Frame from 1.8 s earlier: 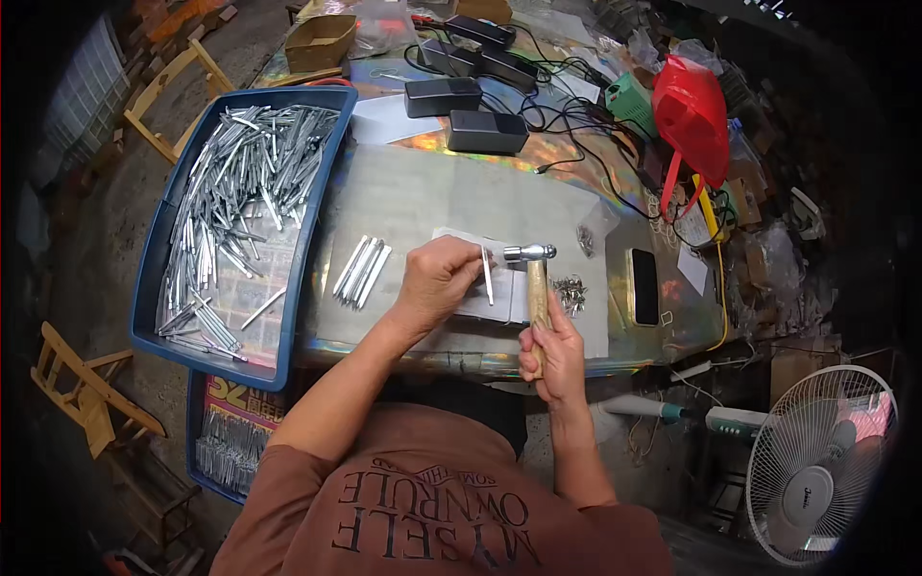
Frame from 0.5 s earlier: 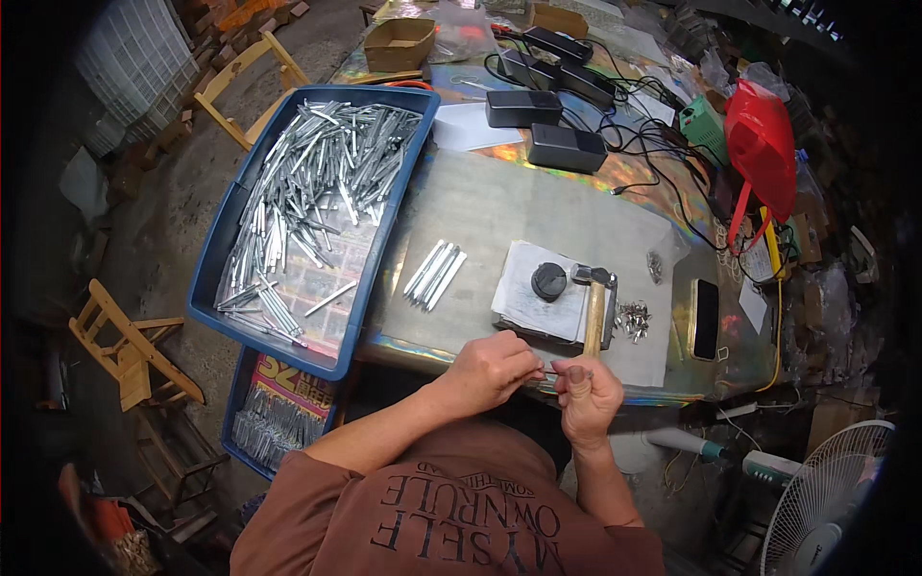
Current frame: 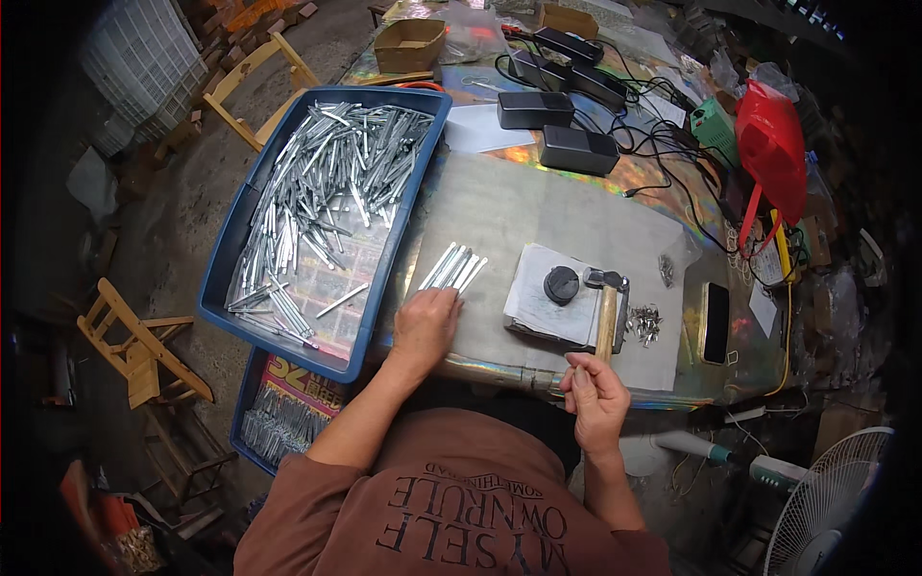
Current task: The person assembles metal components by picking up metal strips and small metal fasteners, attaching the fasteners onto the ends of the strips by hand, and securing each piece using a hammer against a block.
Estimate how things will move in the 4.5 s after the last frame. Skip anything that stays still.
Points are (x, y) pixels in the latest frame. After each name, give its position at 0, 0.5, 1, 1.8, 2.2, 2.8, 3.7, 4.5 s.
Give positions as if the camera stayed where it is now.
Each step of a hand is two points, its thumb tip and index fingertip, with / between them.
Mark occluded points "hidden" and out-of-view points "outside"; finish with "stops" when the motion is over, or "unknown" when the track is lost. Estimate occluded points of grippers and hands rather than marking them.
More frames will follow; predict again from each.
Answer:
thin silver metal strip: (343, 300) (343, 300) (351, 292) (475, 313) (522, 341) (505, 332) (508, 338) (573, 360)
small metal fastener: hidden hidden hidden hidden hidden hidden (638, 333) (603, 375)
left hand: (461, 303)/(456, 298) (458, 306)/(450, 301) (352, 296)/(344, 290) (473, 309)/(480, 293) (529, 360)/(530, 352) (514, 351)/(512, 354) (516, 357)/(517, 357) (577, 377)/(575, 384)

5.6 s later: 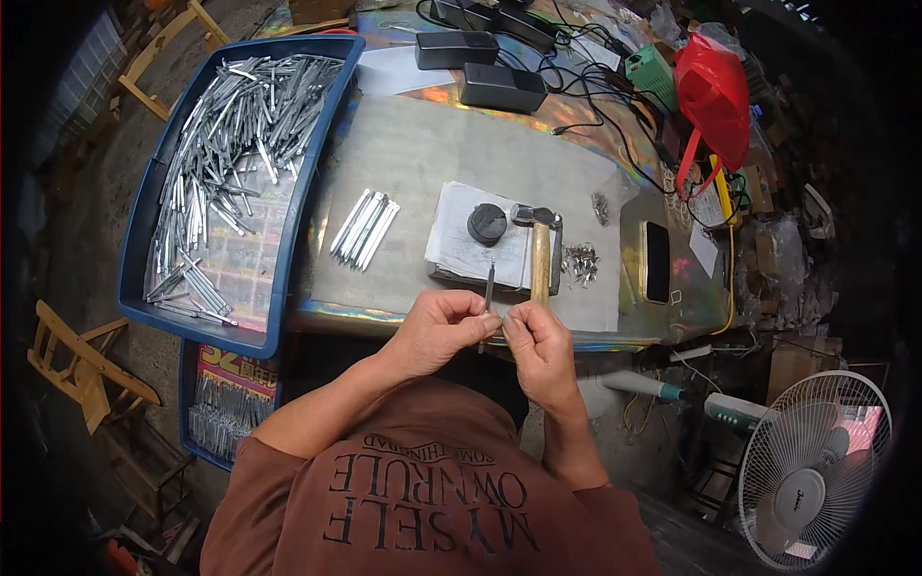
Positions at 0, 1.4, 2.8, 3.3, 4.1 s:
thin silver metal strip: (487, 304) (455, 281) (473, 204) (501, 223) (508, 228)
left hand: (496, 318)/(491, 332) (471, 296)/(475, 299) (485, 214)/(484, 210) (501, 230)/(502, 221) (500, 227)/(498, 220)
right hand: (509, 320)/(512, 323) (498, 312)/(489, 321) (493, 338)/(481, 336) (531, 212)/(535, 197) (508, 274)/(517, 242)

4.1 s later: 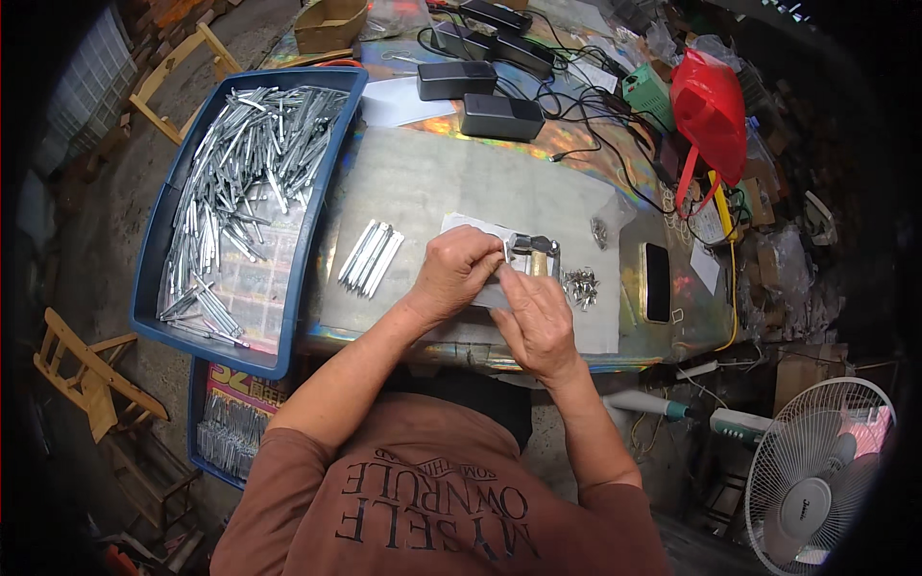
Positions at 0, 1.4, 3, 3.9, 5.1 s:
wooden-handled ball-peen hammer: (539, 266) (568, 281) (539, 285) stops
thin silver metal strip: (506, 256) hidden (504, 323) (504, 340) (355, 261)
right hand: (506, 301)/(513, 270) (580, 327)/(586, 275) (507, 341)/(515, 312) (544, 320)/(521, 330) (538, 338)/(522, 328)

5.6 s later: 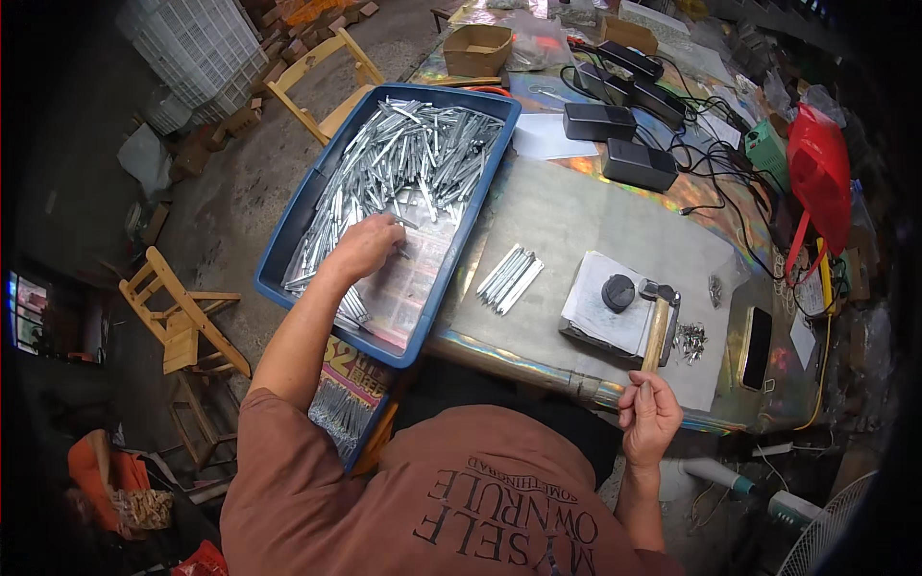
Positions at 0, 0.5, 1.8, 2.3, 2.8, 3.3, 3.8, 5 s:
thin silver metal strip: (402, 226) (449, 265) (564, 340) (565, 346) (574, 362) (611, 377) (594, 372) (571, 342)
small metal fastener: hidden hidden hidden (675, 347) (693, 368) (627, 391) (605, 384) hidden
left hand: (394, 249)/(396, 242) (458, 248)/(464, 230) (574, 351)/(574, 355) (576, 364)/(572, 360) (582, 373)/(580, 375) (617, 389)/(615, 396) (603, 381)/(601, 389) (582, 349)/(588, 349)
right hand: (646, 381)/(634, 372) (633, 384)/(624, 373) (688, 366)/(689, 361) (674, 357)/(676, 357) (698, 367)/(694, 367) (638, 387)/(635, 389) (613, 384)/(617, 387) (606, 380)/(599, 380)

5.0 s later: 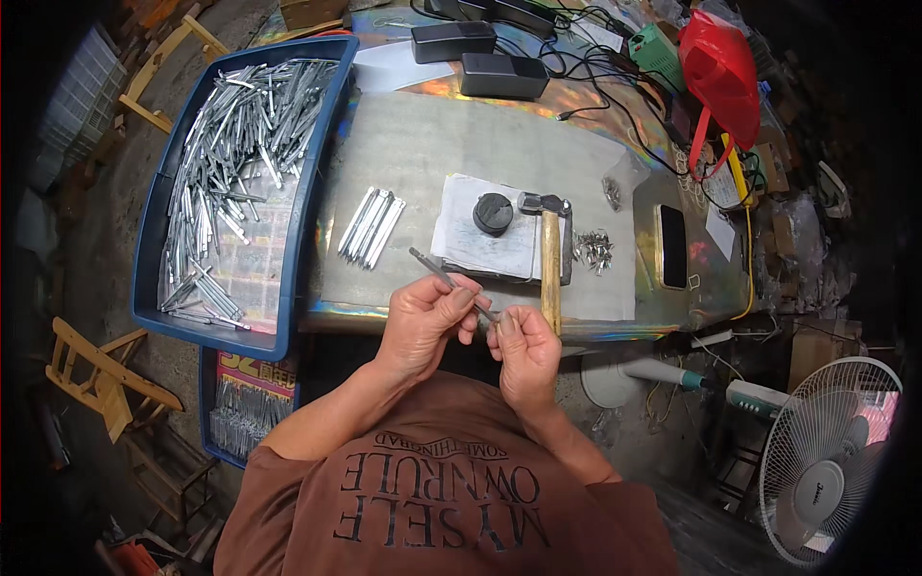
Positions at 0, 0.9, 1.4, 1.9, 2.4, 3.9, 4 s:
wooden-handled ball-peen hammer: (550, 251) (550, 251) (550, 251) (550, 251) (550, 251) (577, 242) (570, 246)
thin silver metal strip: (451, 284) (447, 213) (466, 193) (487, 203) (507, 202) (518, 235) (519, 238)
left hand: (465, 288)/(473, 286) (467, 220)/(472, 218) (484, 201)/(487, 199) (493, 206)/(493, 201) (508, 217)/(508, 207) stops
right hand: (504, 316)/(496, 317) (516, 312)/(500, 310) (505, 327)/(490, 332) (518, 326)/(504, 327) (516, 198)/(522, 180) (587, 289)/(596, 245) (587, 293)/(595, 246)

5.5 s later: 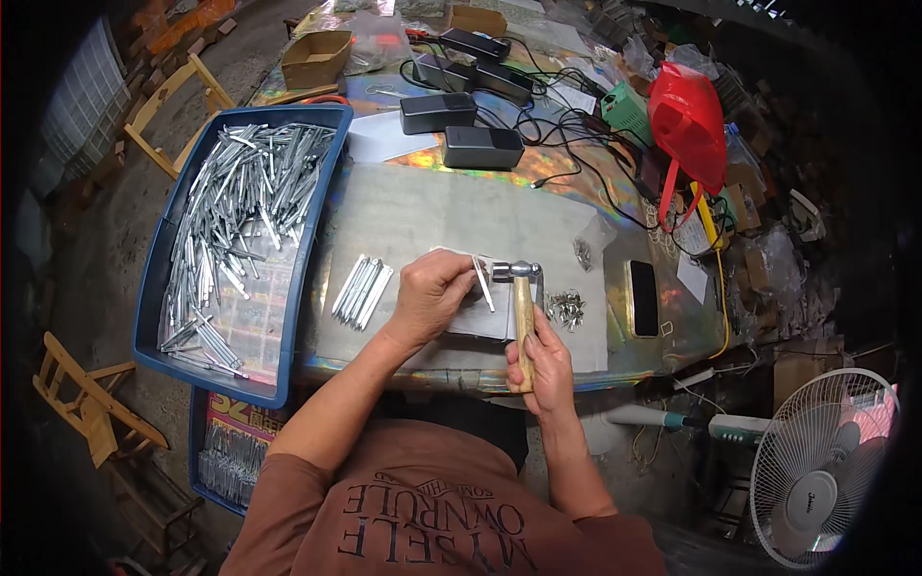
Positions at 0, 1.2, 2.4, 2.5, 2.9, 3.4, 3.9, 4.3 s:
thin silver metal strip: (483, 282) (505, 368) (360, 303) (361, 301) (384, 308) stops
left hand: (475, 273)/(478, 266) (487, 368)/(485, 360) (366, 310)/(360, 310) (367, 309)/(360, 309) (355, 321)/(351, 312) (231, 293)/(237, 282) (244, 291)/(247, 282) (247, 286)/(243, 284)
right hand: (529, 338)/(534, 304) (505, 369)/(511, 359) (538, 363)/(519, 350) stops

